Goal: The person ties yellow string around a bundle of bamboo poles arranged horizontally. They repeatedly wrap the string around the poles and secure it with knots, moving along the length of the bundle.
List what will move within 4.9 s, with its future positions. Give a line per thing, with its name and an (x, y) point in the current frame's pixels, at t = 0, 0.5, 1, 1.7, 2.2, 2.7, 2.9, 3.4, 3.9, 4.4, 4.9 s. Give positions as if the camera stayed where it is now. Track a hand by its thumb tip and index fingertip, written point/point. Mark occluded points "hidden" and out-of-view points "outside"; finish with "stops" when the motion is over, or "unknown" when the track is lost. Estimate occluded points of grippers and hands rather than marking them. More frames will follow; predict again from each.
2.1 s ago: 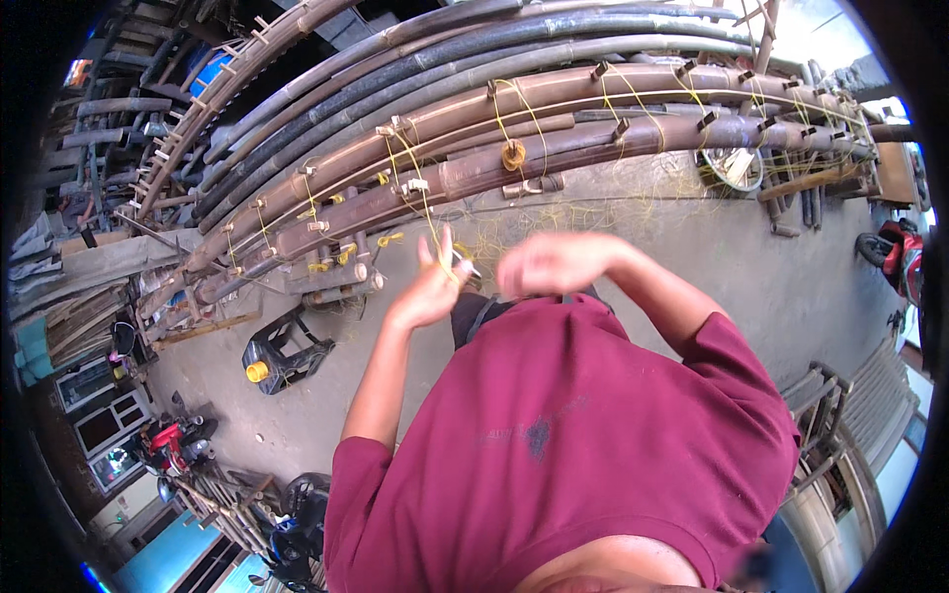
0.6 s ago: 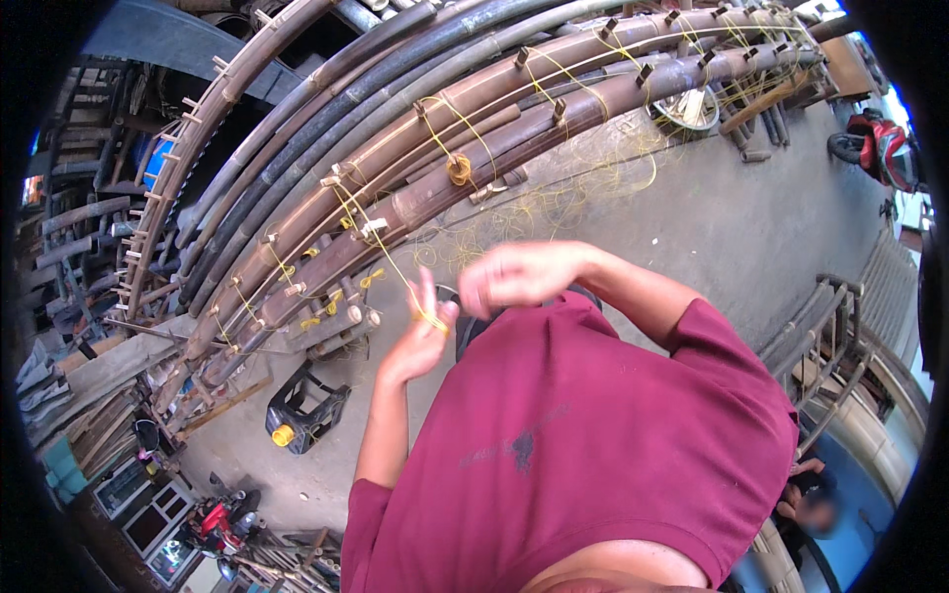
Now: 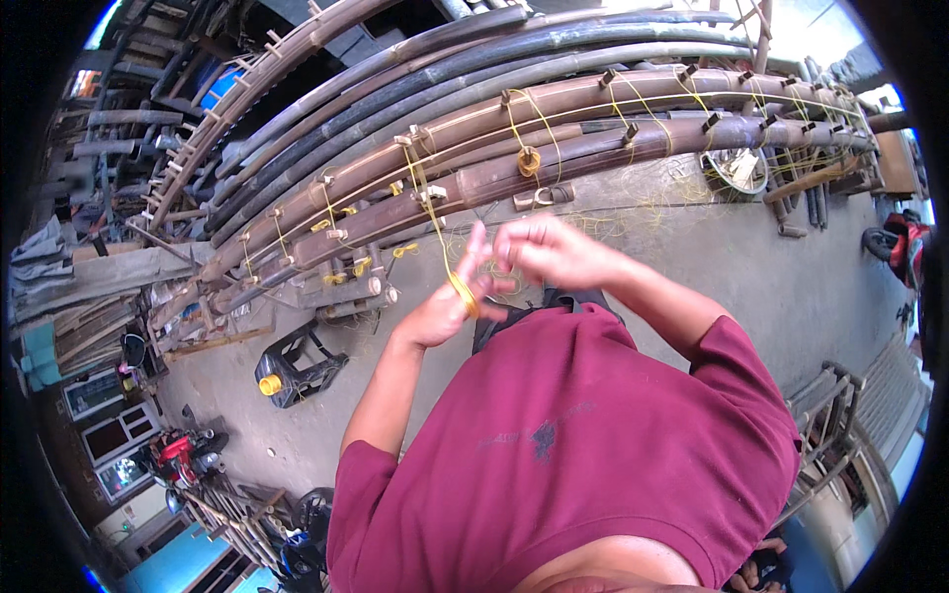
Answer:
yellow string: (464, 294) (456, 309) (444, 316) (453, 206) (466, 213) (468, 224) (490, 216) (507, 191) (548, 239) (554, 220) (492, 126)
left hand: (488, 274)/(495, 240) (473, 279)/(502, 307) (428, 289)/(444, 291) (437, 214)/(448, 213) (448, 217)/(463, 217) (462, 225)/(476, 224) (481, 220)/(495, 218) (486, 207)/(495, 208) (494, 226)/(492, 240) (477, 202)/(480, 215) (457, 173)/(465, 188)
right hand: (504, 251)/(506, 270) (482, 285)/(468, 287) (465, 293)/(448, 279) (540, 167)/(546, 162) (540, 153)/(544, 149) (542, 168)/(545, 161) (521, 198)/(524, 193) (492, 214)/(479, 189) (507, 154)/(471, 199) (507, 145)/(480, 186) (495, 147)/(472, 178)

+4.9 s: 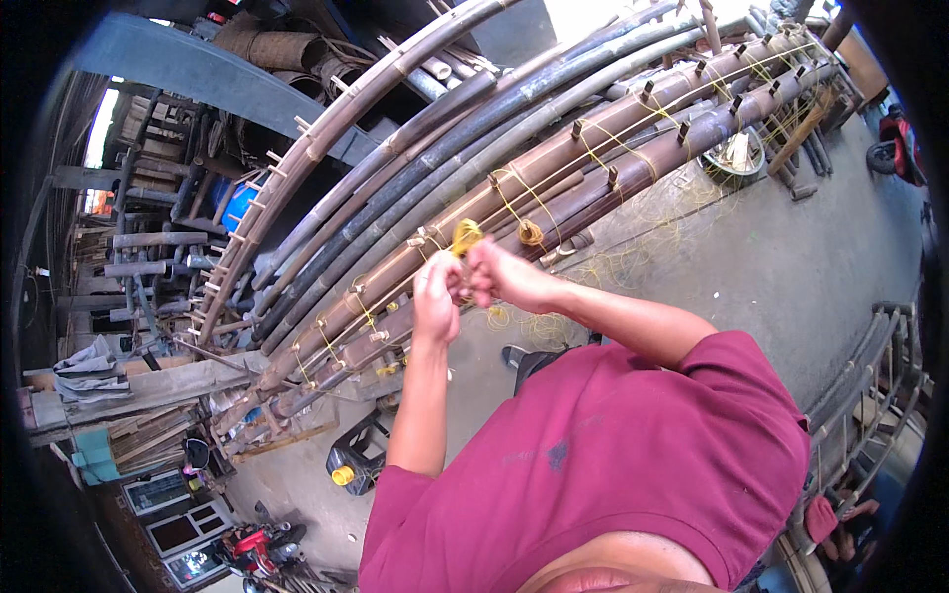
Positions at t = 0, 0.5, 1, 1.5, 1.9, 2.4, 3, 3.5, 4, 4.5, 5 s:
yellow string: (466, 240) (320, 161) (424, 247) (400, 211) (430, 201) (427, 269) stops
yellow string: (519, 193) (519, 193) (519, 193) (519, 193) (519, 193) (531, 190) (549, 310) (548, 321) (535, 328) (538, 297) (555, 319)
left hand: (462, 270)/(472, 282) (340, 213)/(317, 215) (415, 225)/(420, 244) (407, 211)/(410, 215) (371, 200)/(371, 201) (398, 219)/(405, 221) (561, 296)/(551, 273) (565, 309)/(562, 287) (565, 295)/(586, 288) (561, 277)/(556, 245) (565, 300)/(551, 266)
right hand: (487, 238)/(476, 270) (522, 204)/(531, 191) (541, 209)/(546, 207) (542, 213)/(546, 210) (542, 217)/(548, 214) (557, 206)/(554, 221) (615, 348)/(617, 360) (607, 301)/(607, 311) (604, 323)/(604, 331) (598, 320)/(600, 331) (600, 302)/(598, 316)

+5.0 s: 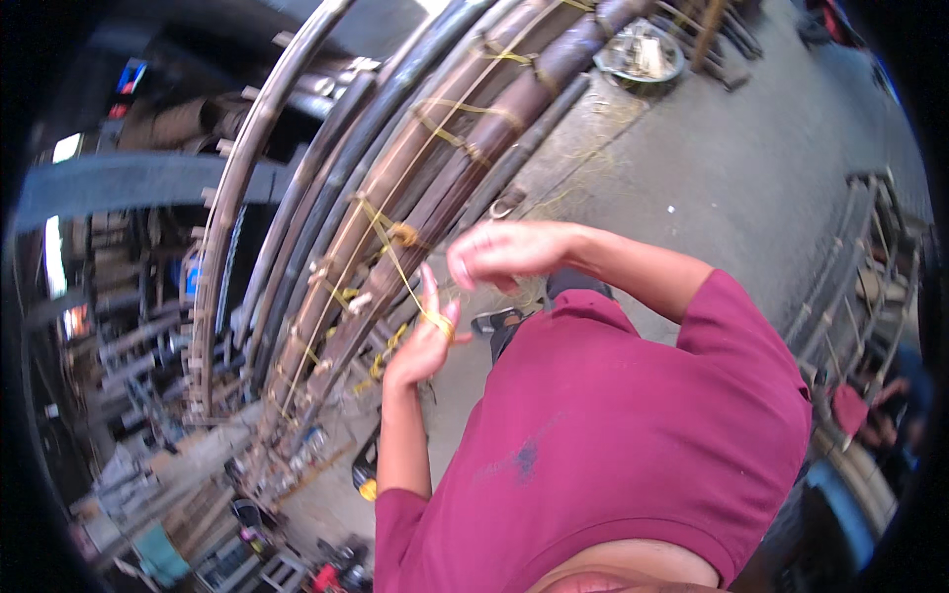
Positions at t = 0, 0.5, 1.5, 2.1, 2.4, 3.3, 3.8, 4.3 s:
yellow string: (436, 319) (385, 356) (314, 314) (294, 312) (300, 313) (322, 303) (297, 324) (241, 323)
left hand: (436, 300)/(428, 263) (402, 330)/(459, 322) (357, 301)/(366, 284) (325, 289)/(337, 281) (337, 286)/(350, 280) (375, 278)/(388, 270) (369, 294)/(381, 295) (328, 279)/(343, 275)
right hand: (472, 291)/(478, 305) (414, 335)/(414, 322) (370, 306)/(380, 299) (413, 222)/(416, 215) (406, 225)/(404, 218) (401, 252)/(399, 243) (371, 232)/(369, 234) (311, 254)/(321, 265)

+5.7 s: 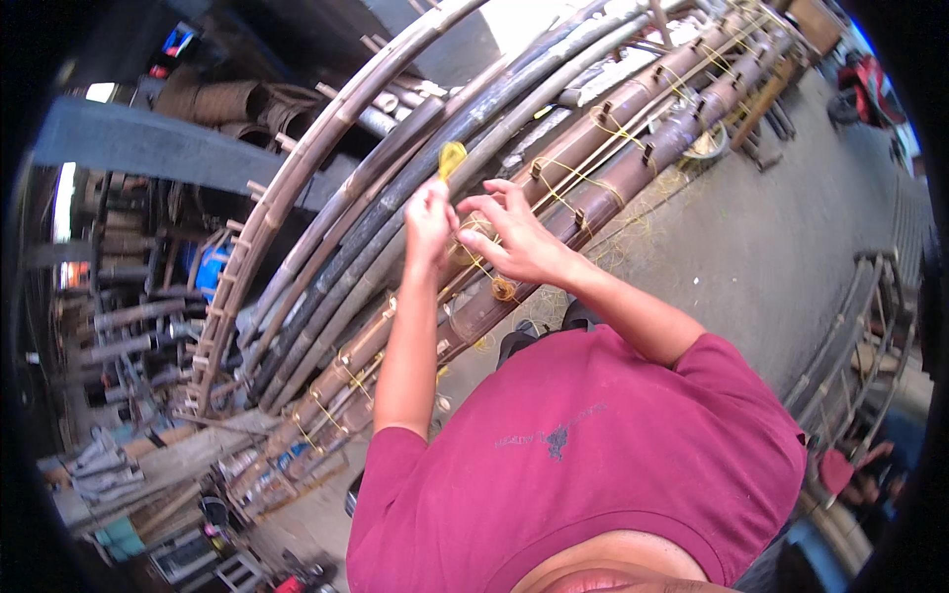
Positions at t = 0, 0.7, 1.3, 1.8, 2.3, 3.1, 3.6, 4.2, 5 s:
yellow string: (449, 160) (494, 335) stops
yellow string: hidden (530, 347) (594, 402) (577, 410) (575, 411) (588, 411) (588, 408) (593, 436) (541, 389)
left hand: (436, 188)/(446, 188) (508, 354)/(511, 346) (615, 398)/(623, 371) (601, 394)/(582, 361) (592, 395)/(579, 361) (592, 397)/(584, 370) (596, 391)/(602, 371) (588, 416)/(620, 419) (531, 411)/(536, 391)
right hand: (473, 237)/(473, 214) (547, 387)/(551, 391) (636, 386)/(633, 390) (638, 396)/(641, 399) (631, 378)/(631, 385) (639, 389)/(641, 395) (614, 398)/(616, 391) (607, 420)/(598, 421) (564, 394)/(565, 383)

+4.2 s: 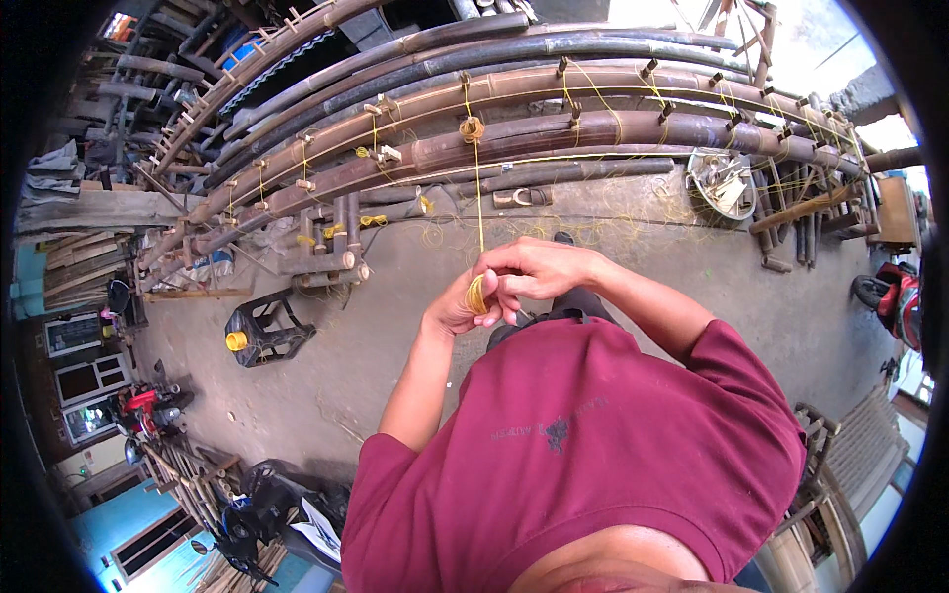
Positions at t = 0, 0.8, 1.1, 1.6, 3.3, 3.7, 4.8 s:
yellow string: (477, 294) (456, 230) (435, 219) (438, 238) (477, 197) (538, 246) (504, 188)
left hand: (484, 266)/(513, 300) (434, 244)/(450, 231) (441, 221)/(453, 216) (427, 226)/(440, 222) (484, 234)/(493, 240) (510, 232)/(509, 242) (488, 198)/(493, 215)
right hand: (501, 279)/(490, 280) (474, 243)/(481, 238) (464, 213)/(467, 221) (482, 121)/(484, 118) (503, 176)/(477, 211) (534, 177)/(499, 204) (517, 189)/(495, 212)

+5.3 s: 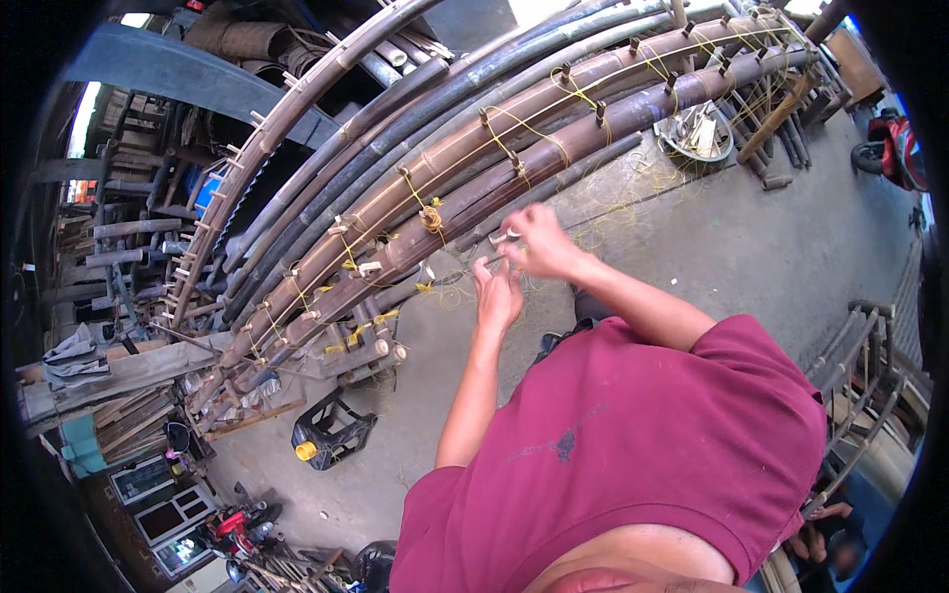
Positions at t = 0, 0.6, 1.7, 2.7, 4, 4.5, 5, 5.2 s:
yellow string: (519, 139) (519, 153) (540, 256) (516, 343) (493, 319) (469, 299) (466, 319) (470, 300)
left hand: (512, 276)/(505, 263) (494, 158)/(488, 147) (548, 248)/(560, 252) (542, 326)/(565, 317) (498, 288)/(520, 264) (466, 265)/(488, 246) (475, 298)/(497, 313) (470, 303)/(485, 312)
right hand: (504, 251)/(511, 225) (536, 174)/(539, 178) (558, 326)/(559, 339) (572, 325)/(572, 338) (544, 348)/(544, 356) (508, 316)/(508, 308) (496, 299)/(497, 303) (479, 276)/(483, 287)

